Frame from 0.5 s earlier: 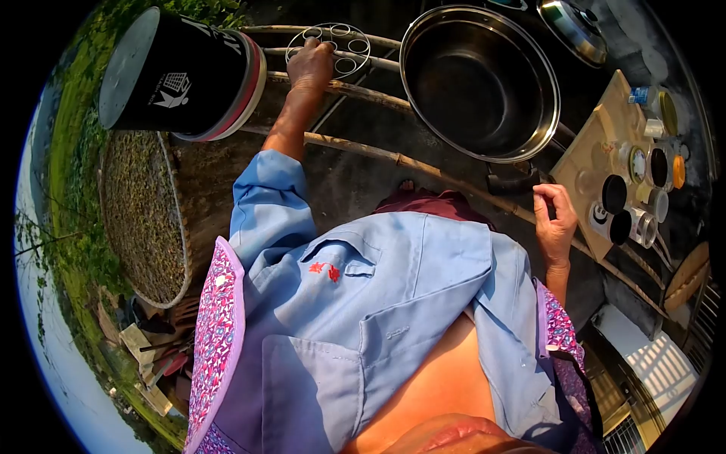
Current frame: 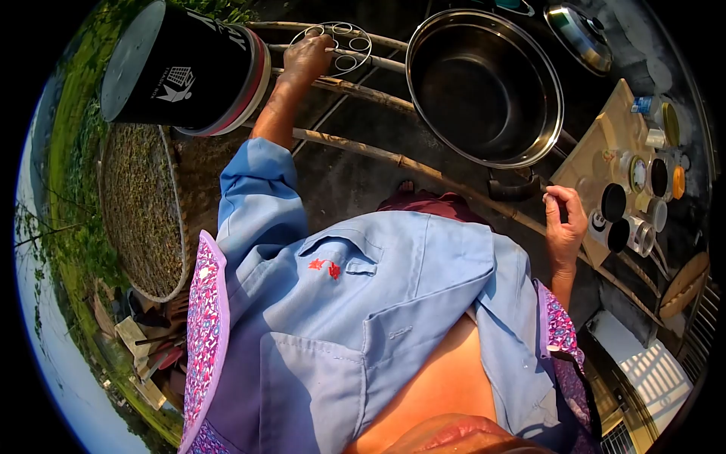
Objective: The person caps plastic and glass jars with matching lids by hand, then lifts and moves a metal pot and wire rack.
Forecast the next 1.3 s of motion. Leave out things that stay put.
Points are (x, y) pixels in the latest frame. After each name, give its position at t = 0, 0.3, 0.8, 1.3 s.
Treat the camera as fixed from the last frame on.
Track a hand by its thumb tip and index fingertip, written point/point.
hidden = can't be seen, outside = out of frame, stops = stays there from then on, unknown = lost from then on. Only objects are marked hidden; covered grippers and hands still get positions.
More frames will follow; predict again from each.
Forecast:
left hand: (329, 50)/(332, 44) (330, 51)/(331, 44) (333, 53)/(331, 45) (321, 77)/(323, 62)
right hand: (548, 197)/(550, 191) (551, 196)/(553, 188) (604, 160)/(604, 149) (608, 54)/(608, 53)

